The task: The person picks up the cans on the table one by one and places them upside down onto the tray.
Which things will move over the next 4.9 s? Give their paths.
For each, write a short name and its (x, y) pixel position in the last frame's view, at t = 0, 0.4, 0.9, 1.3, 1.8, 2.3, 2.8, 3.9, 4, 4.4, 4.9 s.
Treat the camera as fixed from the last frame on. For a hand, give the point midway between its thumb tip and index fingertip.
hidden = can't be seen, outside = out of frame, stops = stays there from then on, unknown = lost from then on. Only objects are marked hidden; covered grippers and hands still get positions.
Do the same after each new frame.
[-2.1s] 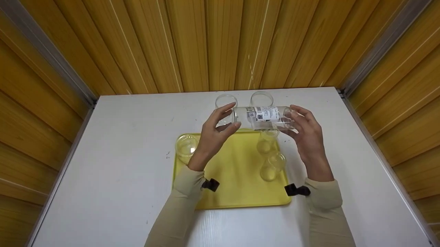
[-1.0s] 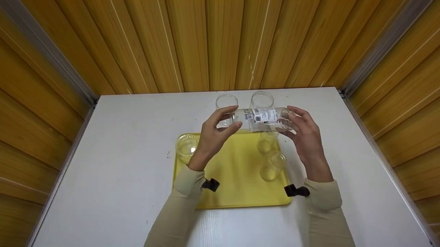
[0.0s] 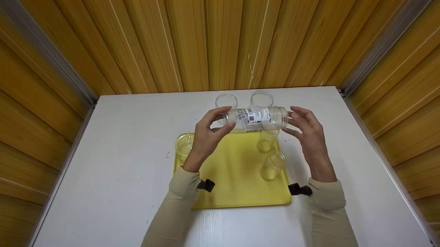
tall clear jar with white label: (256, 119) (248, 119) (243, 119) (235, 120) (225, 123) (221, 126) (217, 128) (216, 142) (216, 143) (214, 148) (209, 154)
left hand: (236, 118) (229, 118) (225, 118) (219, 119) (211, 121) (209, 123) (210, 123) (216, 134) (217, 135) (217, 139) (214, 145)
right hand: (296, 112) (299, 113) (298, 119) (293, 127) (289, 133) (285, 139) (281, 143) stops

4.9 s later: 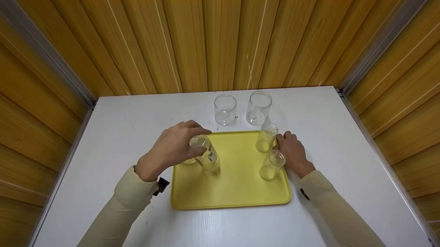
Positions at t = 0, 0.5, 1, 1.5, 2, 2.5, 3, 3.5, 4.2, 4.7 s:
tall clear jar with white label: (206, 154) (201, 159) (196, 164) (193, 166) (191, 165) (189, 165) (189, 166) (186, 166) stops
left hand: (210, 144) (207, 149) (203, 156) (200, 159) (198, 159) (198, 160) (198, 161) (208, 153) (230, 139) (242, 135)

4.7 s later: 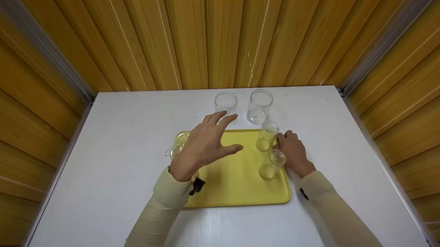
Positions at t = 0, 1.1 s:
left hand: (243, 134) (244, 114)

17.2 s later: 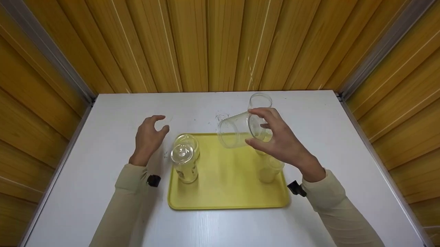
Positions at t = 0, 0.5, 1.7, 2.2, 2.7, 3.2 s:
wide clear plastic jar: (240, 130) (242, 134) (233, 150) (231, 157) (231, 161) (233, 165)
left hand: (169, 123) (171, 130) (177, 139) (176, 145) stops
right hand: (251, 129) (247, 133) (236, 149) (233, 155) (232, 159) (232, 162)

